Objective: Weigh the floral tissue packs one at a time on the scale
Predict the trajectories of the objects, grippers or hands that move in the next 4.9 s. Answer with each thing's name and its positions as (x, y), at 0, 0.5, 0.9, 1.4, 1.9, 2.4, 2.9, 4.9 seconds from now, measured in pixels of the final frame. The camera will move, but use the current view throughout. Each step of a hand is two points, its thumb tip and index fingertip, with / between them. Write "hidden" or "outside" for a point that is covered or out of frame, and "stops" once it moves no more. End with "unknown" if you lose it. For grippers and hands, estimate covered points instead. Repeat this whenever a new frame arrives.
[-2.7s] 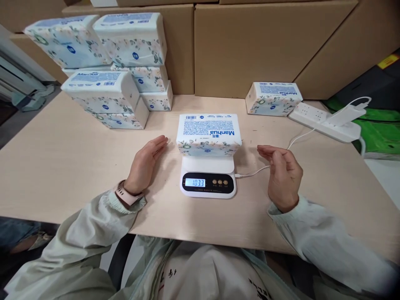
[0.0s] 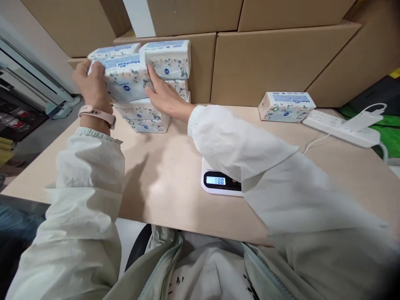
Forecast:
floral tissue pack: (286, 107) (286, 107) (282, 106) (236, 138) (296, 107) stops
left hand: (101, 66)/(106, 69) (238, 65)/(241, 83) unknown
right hand: (143, 59)/(148, 62) (320, 87)/(319, 89) (309, 95)/(302, 99) (276, 154)/(265, 127) (292, 164)/(290, 146) (294, 164)/(283, 150) (291, 165)/(279, 156) unknown

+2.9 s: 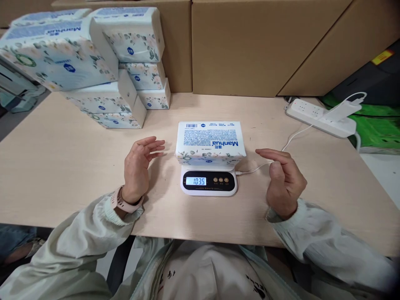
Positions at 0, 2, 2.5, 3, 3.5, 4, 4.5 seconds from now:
floral tissue pack: (59, 55) hidden (174, 91) (208, 138) stops

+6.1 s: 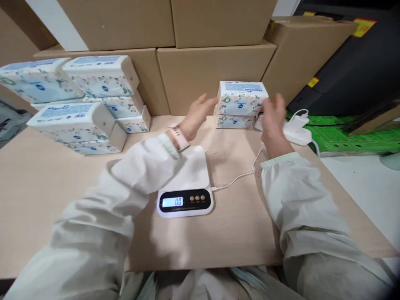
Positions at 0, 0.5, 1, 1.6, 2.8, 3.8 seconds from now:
floral tissue pack: (72, 122) (72, 122) (123, 130) (249, 75) stops
left hand: (216, 99)/(212, 95) outside/(37, 120) (18, 162)/(84, 143) (129, 169)/(140, 156) (131, 169)/(140, 165) (132, 170)/(140, 165)

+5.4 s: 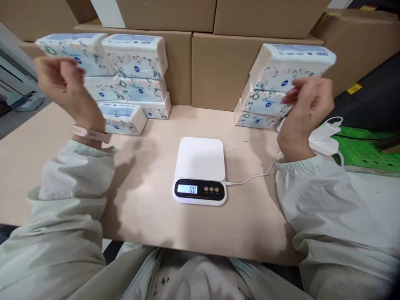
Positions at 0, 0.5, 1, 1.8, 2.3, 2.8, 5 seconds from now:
floral tissue pack: (123, 118) (138, 124) (191, 145) (264, 133) stops
left hand: (92, 45)/(96, 60) (120, 112)/(126, 115) (161, 145)/(187, 133) (146, 145)/(159, 145) (148, 145)/(160, 146) (149, 145)/(160, 147) unknown

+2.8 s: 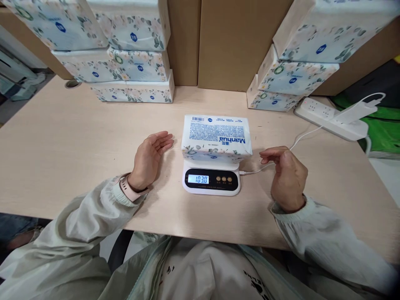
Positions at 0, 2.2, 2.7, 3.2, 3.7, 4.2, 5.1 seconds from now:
floral tissue pack: (130, 23) hidden (163, 40) (216, 131) stops
right hand: (284, 150)/(261, 154) (206, 25)/(199, 32) (211, 34)/(195, 22) (264, 157)/(253, 139) (275, 154)/(261, 150) (267, 156)/(262, 155) (262, 158)/(259, 152)

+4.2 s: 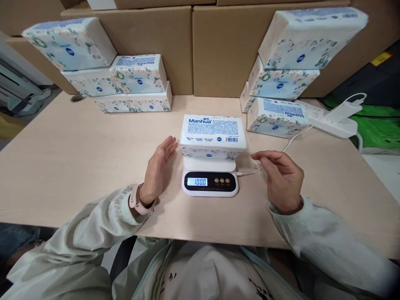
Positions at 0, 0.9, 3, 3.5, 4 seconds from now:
floral tissue pack: (139, 73) (139, 73) (150, 78) (177, 102) (212, 138)
left hand: (161, 145)/(173, 138) (159, 143)/(173, 137) (112, 73)/(132, 74) (132, 91)/(167, 85) (165, 141)/(175, 126)
right hand: (260, 157)/(257, 156) (256, 159)/(253, 153) (181, 57)/(178, 72) (213, 98)/(197, 98) (270, 161)/(260, 145)

